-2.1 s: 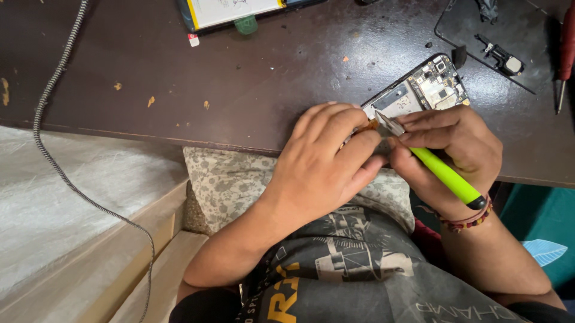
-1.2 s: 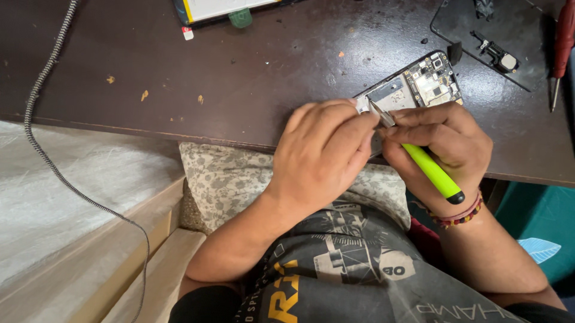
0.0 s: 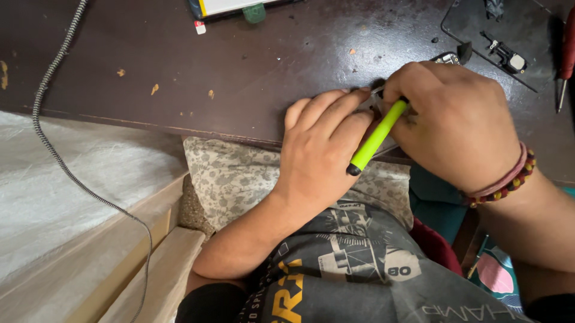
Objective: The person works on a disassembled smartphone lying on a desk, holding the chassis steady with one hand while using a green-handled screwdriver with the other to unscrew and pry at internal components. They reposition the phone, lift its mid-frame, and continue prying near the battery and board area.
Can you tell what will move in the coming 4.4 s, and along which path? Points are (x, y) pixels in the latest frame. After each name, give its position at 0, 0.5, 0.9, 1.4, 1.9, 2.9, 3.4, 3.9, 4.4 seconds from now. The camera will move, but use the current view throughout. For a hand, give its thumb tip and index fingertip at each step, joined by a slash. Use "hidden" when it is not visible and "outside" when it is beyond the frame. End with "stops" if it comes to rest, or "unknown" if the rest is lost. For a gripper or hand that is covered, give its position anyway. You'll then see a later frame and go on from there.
green-handled precision blade tool: (381, 132) (374, 130) (431, 130) (459, 167) (432, 151) (433, 148) (427, 146) (425, 153) (423, 153)
opened smartphone chassis: (386, 113) (387, 121) (398, 112) (402, 108) stops
right hand: (394, 107)/(395, 96) (378, 108)/(381, 85) (408, 104)/(424, 85) (420, 141)/(439, 136) (390, 131)/(410, 125) (393, 124)/(415, 123) (390, 120)/(413, 125) (387, 141)/(399, 131) (388, 140)/(399, 133)

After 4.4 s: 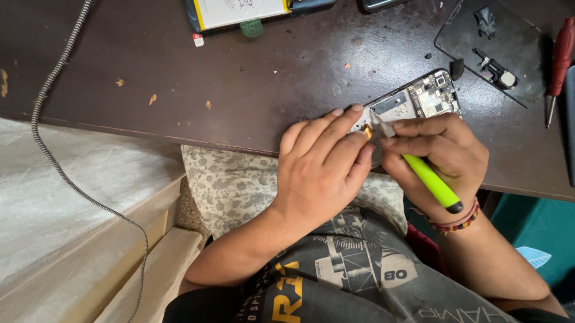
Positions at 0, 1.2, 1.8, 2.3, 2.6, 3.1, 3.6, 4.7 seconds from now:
green-handled precision blade tool: (416, 163) (418, 160) (420, 162) (418, 160) (415, 161) (416, 161) (420, 161) (446, 183)
right hand: (383, 149)/(393, 143) (383, 147)/(394, 140) (383, 144)/(397, 139) (384, 143)/(397, 139) (382, 146)/(394, 140) (383, 148)/(396, 142) (387, 141)/(400, 138) (400, 164)/(417, 157)

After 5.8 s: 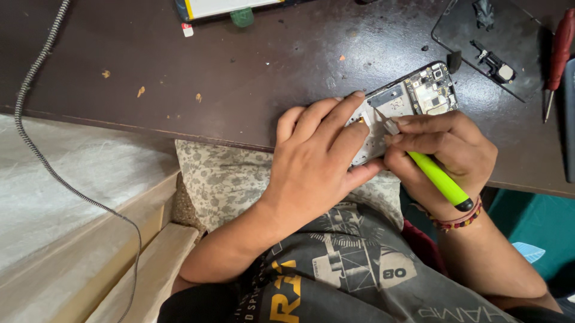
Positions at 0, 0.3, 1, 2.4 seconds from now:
left hand: (375, 169)/(360, 130) (376, 169)/(357, 137) (376, 166)/(353, 138) (375, 167)/(348, 142)

